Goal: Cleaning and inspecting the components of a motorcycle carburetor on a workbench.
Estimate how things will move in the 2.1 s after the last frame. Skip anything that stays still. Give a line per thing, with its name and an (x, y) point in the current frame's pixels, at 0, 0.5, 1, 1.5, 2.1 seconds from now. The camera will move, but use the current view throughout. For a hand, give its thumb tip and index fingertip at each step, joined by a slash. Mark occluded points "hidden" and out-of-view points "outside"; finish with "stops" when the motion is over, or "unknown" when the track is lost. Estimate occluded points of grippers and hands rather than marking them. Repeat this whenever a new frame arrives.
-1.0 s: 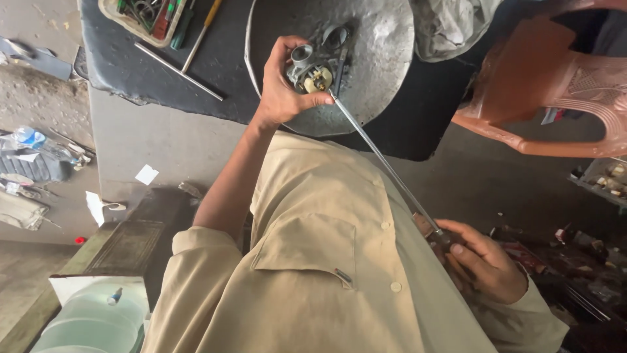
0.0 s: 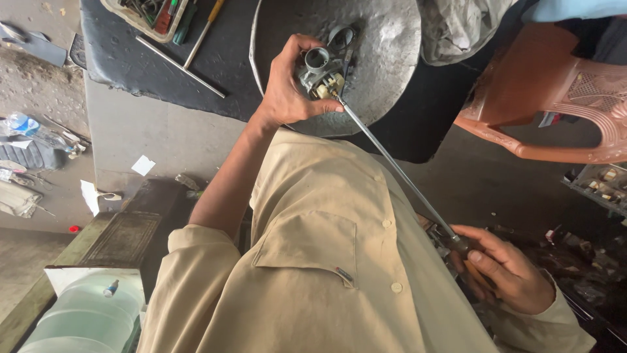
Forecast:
metal carburetor body: (321, 76) (317, 83) (313, 86) (308, 89) (304, 90)
long screwdriver: (413, 191) (406, 186) (399, 188) stops
left hand: (342, 113)/(320, 49) (328, 97)/(319, 62) (312, 65)/(313, 73) (305, 66)/(311, 77) (294, 65)/(299, 83)
right hand: (474, 253)/(451, 232) (468, 250)/(447, 225) (448, 246)/(432, 224) (441, 251)/(427, 224) (442, 241)/(449, 203)

